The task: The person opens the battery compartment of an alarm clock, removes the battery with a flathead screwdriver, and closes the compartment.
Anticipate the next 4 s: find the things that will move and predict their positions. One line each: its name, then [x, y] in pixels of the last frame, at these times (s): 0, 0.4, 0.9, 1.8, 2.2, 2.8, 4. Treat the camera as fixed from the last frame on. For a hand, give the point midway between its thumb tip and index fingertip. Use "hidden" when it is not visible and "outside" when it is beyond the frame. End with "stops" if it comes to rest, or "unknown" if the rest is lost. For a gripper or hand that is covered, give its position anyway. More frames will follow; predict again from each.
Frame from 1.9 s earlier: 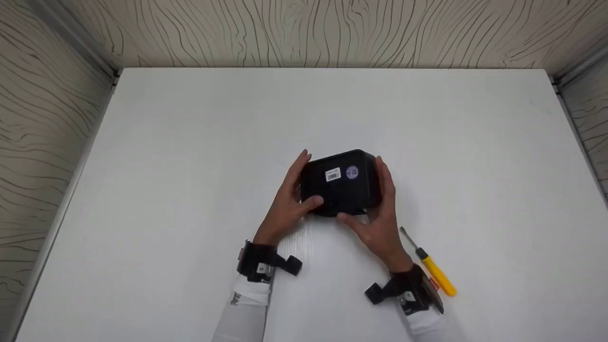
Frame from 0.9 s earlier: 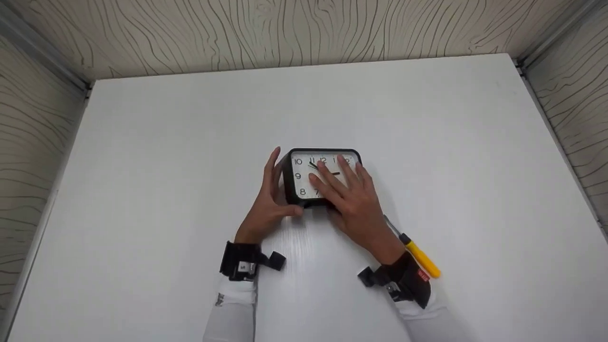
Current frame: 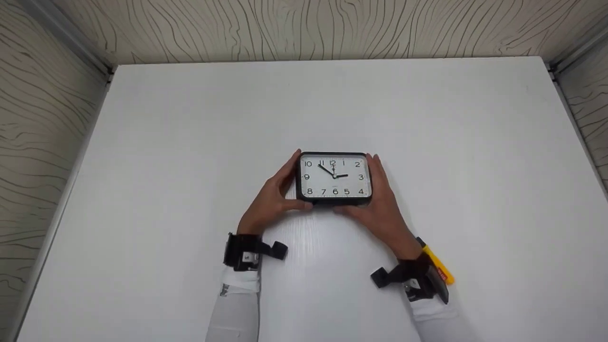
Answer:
left hand: [314, 187] [313, 187] [312, 187] [312, 187] [311, 186] [314, 186] [309, 168]

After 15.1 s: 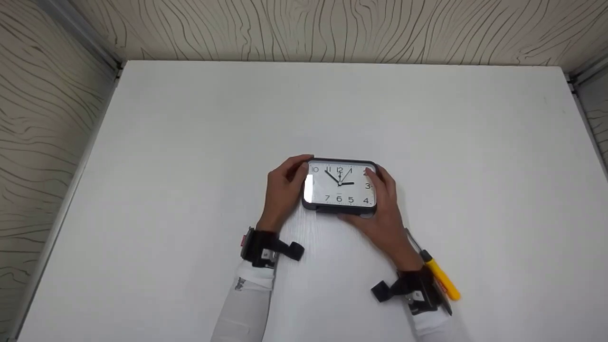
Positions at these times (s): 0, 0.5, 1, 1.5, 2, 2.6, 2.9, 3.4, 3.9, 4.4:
yellow-handled flathead screwdriver: [436, 270] [436, 270] [436, 270] [436, 270] [436, 270] [436, 270] [436, 270] [436, 270] [436, 270] [434, 209]
right hand: [360, 199] [360, 199] [361, 199] [362, 199] [362, 199] [362, 199] [362, 199] [361, 199] [426, 230] [434, 211]

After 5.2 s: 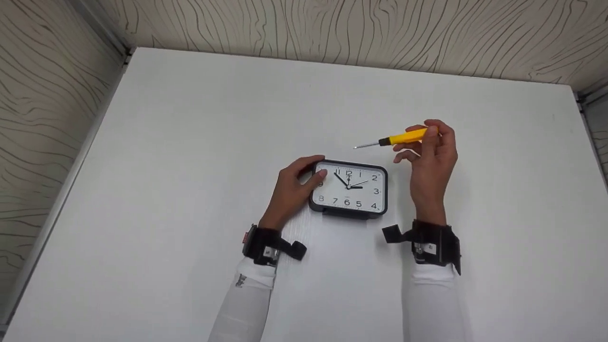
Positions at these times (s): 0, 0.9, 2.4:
right hand: [432, 133] [402, 142] [392, 145]

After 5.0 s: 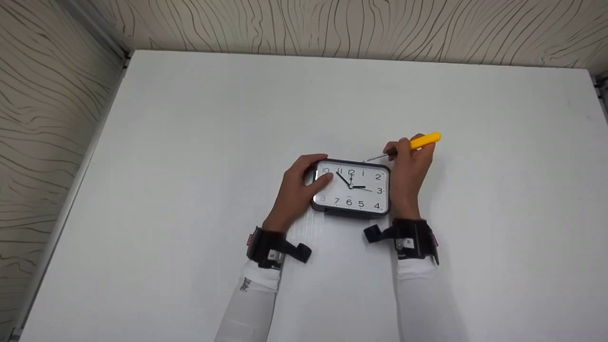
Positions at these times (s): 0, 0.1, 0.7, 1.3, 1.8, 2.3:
yellow-handled flathead screwdriver: [408, 146] [408, 146] [416, 149] [386, 146] [371, 149] [414, 151]
right hand: [411, 147] [410, 146] [423, 148] [391, 143] [372, 151] [415, 148]

